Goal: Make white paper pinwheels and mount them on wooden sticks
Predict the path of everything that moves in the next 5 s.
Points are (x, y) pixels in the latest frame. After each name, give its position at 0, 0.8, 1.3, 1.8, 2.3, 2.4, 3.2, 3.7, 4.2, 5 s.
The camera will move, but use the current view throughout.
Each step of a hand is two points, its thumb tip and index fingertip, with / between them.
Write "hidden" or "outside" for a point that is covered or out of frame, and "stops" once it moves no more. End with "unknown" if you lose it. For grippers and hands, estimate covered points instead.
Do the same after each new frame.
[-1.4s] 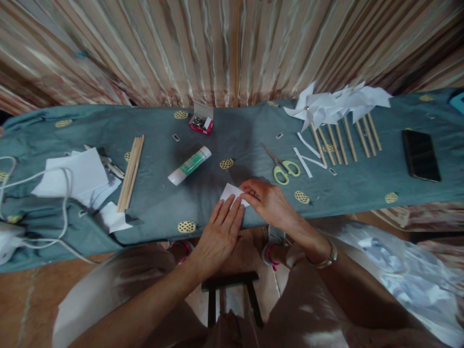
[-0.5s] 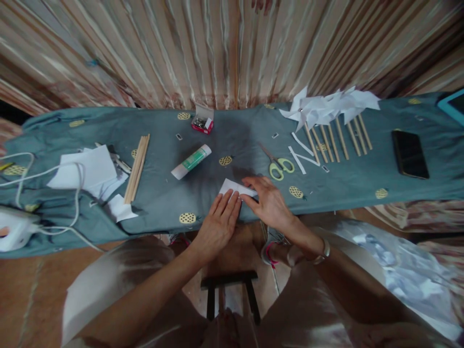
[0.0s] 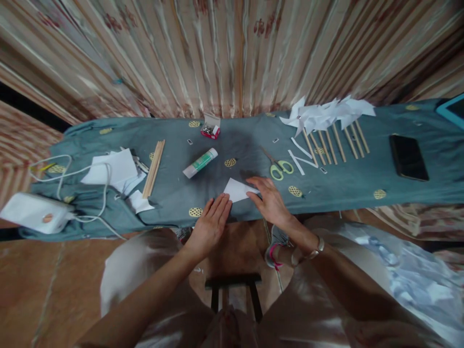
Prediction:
left hand: (224, 221)/(232, 203) (212, 227)/(217, 210) (216, 221)/(218, 210) (224, 203)/(220, 190) (220, 190)/(217, 182) (225, 193)/(219, 183) (228, 189)/(223, 180) (228, 195)/(217, 176) (225, 209)/(238, 202) (226, 193)/(226, 196)
right hand: (248, 192)/(244, 181) (257, 187)/(250, 181) (236, 199)/(238, 183) (238, 197)/(235, 184) (246, 191)/(241, 193) (248, 192)/(242, 194) (246, 203)/(238, 204) (252, 201)/(245, 200) (252, 203)/(244, 202) (248, 188)/(249, 192)

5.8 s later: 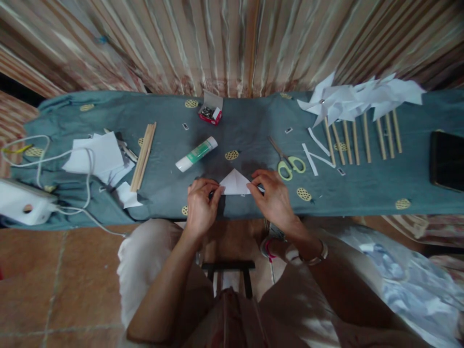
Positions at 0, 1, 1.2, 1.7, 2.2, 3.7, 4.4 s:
left hand: (222, 186)/(221, 193) (220, 185)/(219, 191) (221, 185)/(219, 191) (221, 185)/(219, 191) (221, 185)/(218, 191) (205, 190)/(205, 180) (213, 192)/(209, 178)
right hand: (249, 183)/(250, 189) (248, 182)/(249, 185) (247, 183)/(244, 176) (243, 189)/(232, 181) (264, 199)/(251, 192) (220, 200)/(209, 192) (247, 197)/(242, 193)

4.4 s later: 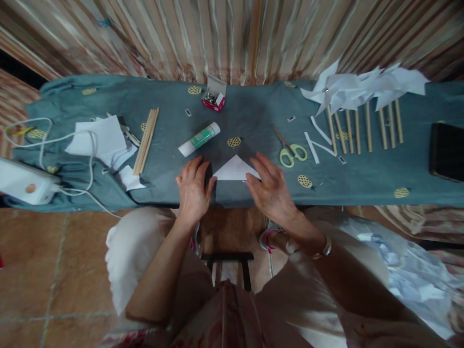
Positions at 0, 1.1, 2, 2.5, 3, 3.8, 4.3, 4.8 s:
white paper square: (236, 170) (226, 165) (237, 134) (234, 130) (237, 123) (243, 148) (229, 118) (220, 106)
green-handled scissors: (287, 148) (287, 148) (287, 148) (286, 146) (280, 134) (278, 133) (268, 138) (241, 163)
left hand: (214, 177)/(211, 164) (202, 168)/(205, 163) (229, 142)/(223, 147) (219, 134)/(211, 149) (227, 129)/(225, 133) (238, 137)/(235, 150) (225, 111)/(222, 121) (212, 100)/(213, 112)
right hand: (249, 182)/(244, 179) (246, 169)/(243, 173) (276, 139)/(274, 127) (288, 155)/(290, 148) (281, 137)/(281, 135) (259, 139)/(264, 134) (261, 139)/(253, 143) (236, 169)/(228, 170)

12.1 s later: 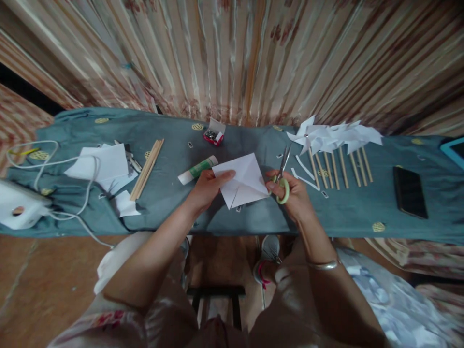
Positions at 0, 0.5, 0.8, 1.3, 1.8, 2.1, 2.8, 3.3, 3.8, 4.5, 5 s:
white paper square: (241, 181) (251, 170) (243, 168) (240, 166) (224, 150) (226, 152) (227, 153) (227, 153) (227, 153) (229, 154) (231, 154)
green-handled scissors: (280, 177) (275, 175) (267, 174) (266, 176) (242, 198) stops
left hand: (239, 173)/(237, 177) (239, 168)/(248, 174) (254, 179)/(248, 180) (244, 170)/(238, 168) (230, 154)/(223, 153) (232, 155)/(225, 155) (232, 157)/(226, 157) (231, 156)/(225, 156) (231, 157)/(225, 157) (232, 159)/(227, 158) (232, 166)/(226, 168)
right hand: (264, 183)/(267, 178) (254, 182)/(261, 173) (248, 179)/(258, 172) (249, 178)/(254, 178) (234, 207)/(233, 209) (231, 208)/(232, 209) stops

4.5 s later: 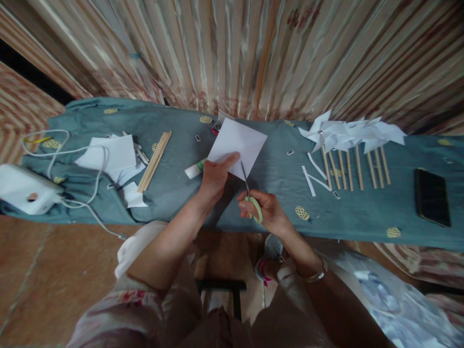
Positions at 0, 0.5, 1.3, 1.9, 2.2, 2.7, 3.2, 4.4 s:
left hand: (241, 154)/(236, 152) (241, 161)/(234, 162) (243, 163)/(237, 165) stops

